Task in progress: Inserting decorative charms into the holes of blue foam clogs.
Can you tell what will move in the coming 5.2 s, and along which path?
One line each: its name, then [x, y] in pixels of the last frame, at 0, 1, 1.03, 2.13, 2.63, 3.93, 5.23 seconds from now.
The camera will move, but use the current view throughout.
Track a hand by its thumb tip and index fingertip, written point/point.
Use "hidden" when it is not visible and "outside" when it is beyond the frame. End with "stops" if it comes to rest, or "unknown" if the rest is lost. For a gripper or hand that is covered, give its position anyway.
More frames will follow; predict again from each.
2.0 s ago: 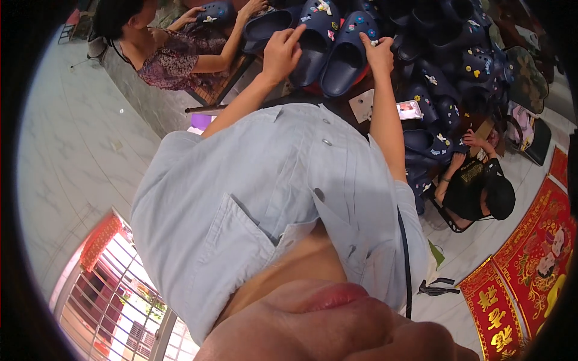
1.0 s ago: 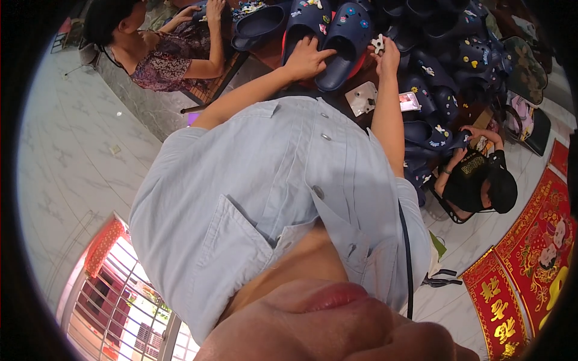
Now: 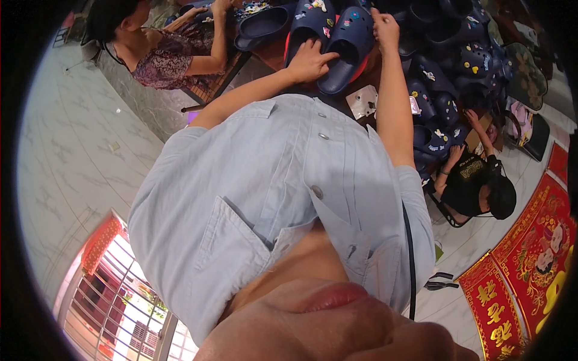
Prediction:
left hand: [326, 66]/[340, 55] [324, 66]/[337, 55] [325, 66]/[338, 55] [323, 67]/[335, 56] [318, 9]/outside [328, 63]/[331, 58] [300, 14]/[292, 15]
right hand: [371, 12]/[376, 15] [336, 20]/[351, 15] [337, 21]/[351, 15] [343, 37]/[340, 37] [326, 69]/[327, 57] [349, 60]/[351, 54] [325, 38]/[324, 31]

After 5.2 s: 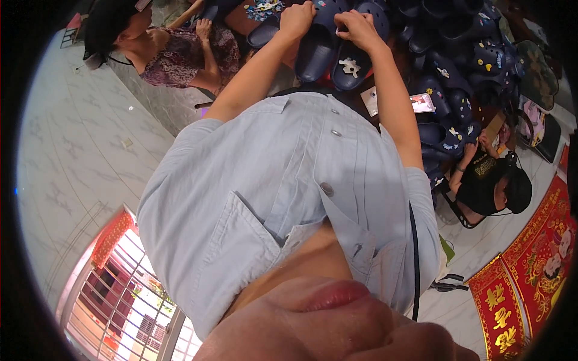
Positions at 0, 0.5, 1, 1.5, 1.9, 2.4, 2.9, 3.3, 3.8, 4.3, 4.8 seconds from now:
left hand: [315, 9]/[307, 10] [307, 10]/[300, 13] [308, 10]/[301, 13] [307, 8]/[300, 11] [334, 50]/[328, 47] [351, 72]/[348, 66] [337, 56]/[337, 54] [329, 3]/outside outside outside/[307, 0] outside
right hand: [341, 34]/[339, 26] [341, 34]/[339, 28] [340, 33]/[337, 27] [343, 32]/[339, 25] [339, 33]/[340, 25] [337, 25]/[338, 24] [357, 44]/[355, 38] [347, 45]/[349, 39] [344, 16]/[344, 17] stops

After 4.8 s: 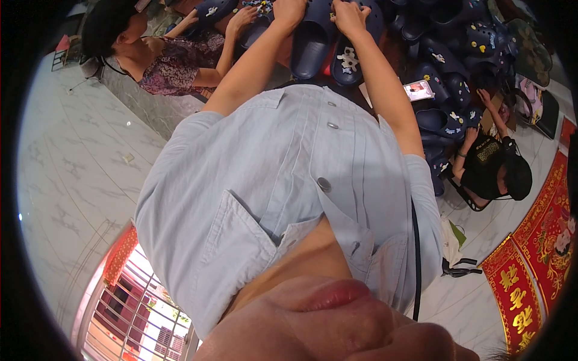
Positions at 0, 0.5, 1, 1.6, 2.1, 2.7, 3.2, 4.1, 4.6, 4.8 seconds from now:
white and yellow bunny charm: hidden hidden hidden hidden [361, 62] [389, 49] [372, 6] [367, 9] [366, 8] hidden
left hand: outside outside [335, 37]/[333, 34] [343, 56]/[350, 49] [343, 52]/[349, 46] [346, 60]/[350, 54] [356, 63]/[348, 61] stops
right hand: [335, 13]/[336, 11] [338, 14]/[336, 12] [356, 66]/[359, 62] [348, 70]/[351, 61] [356, 70]/[358, 61] [389, 51]/[392, 48] [375, 6]/[377, 5] [368, 8]/[375, 2] [371, 7]/[376, 7] [368, 9]/[372, 9]

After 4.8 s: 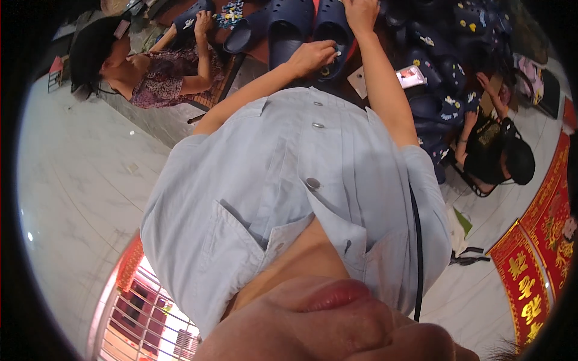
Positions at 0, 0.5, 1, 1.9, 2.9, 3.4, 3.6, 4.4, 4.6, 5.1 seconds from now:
left hand: [335, 58]/[333, 53] [332, 56]/[330, 52] [334, 56]/[331, 54] [339, 55]/[337, 51] [318, 40]/[315, 16] stops
right hand: outside outside [343, 1]/[344, 1] outside [328, 50]/[326, 41] [359, 28]/[362, 26] [365, 22]/[368, 21] [357, 17]/[360, 15] [358, 18]/[362, 16] [353, 18]/[358, 15]

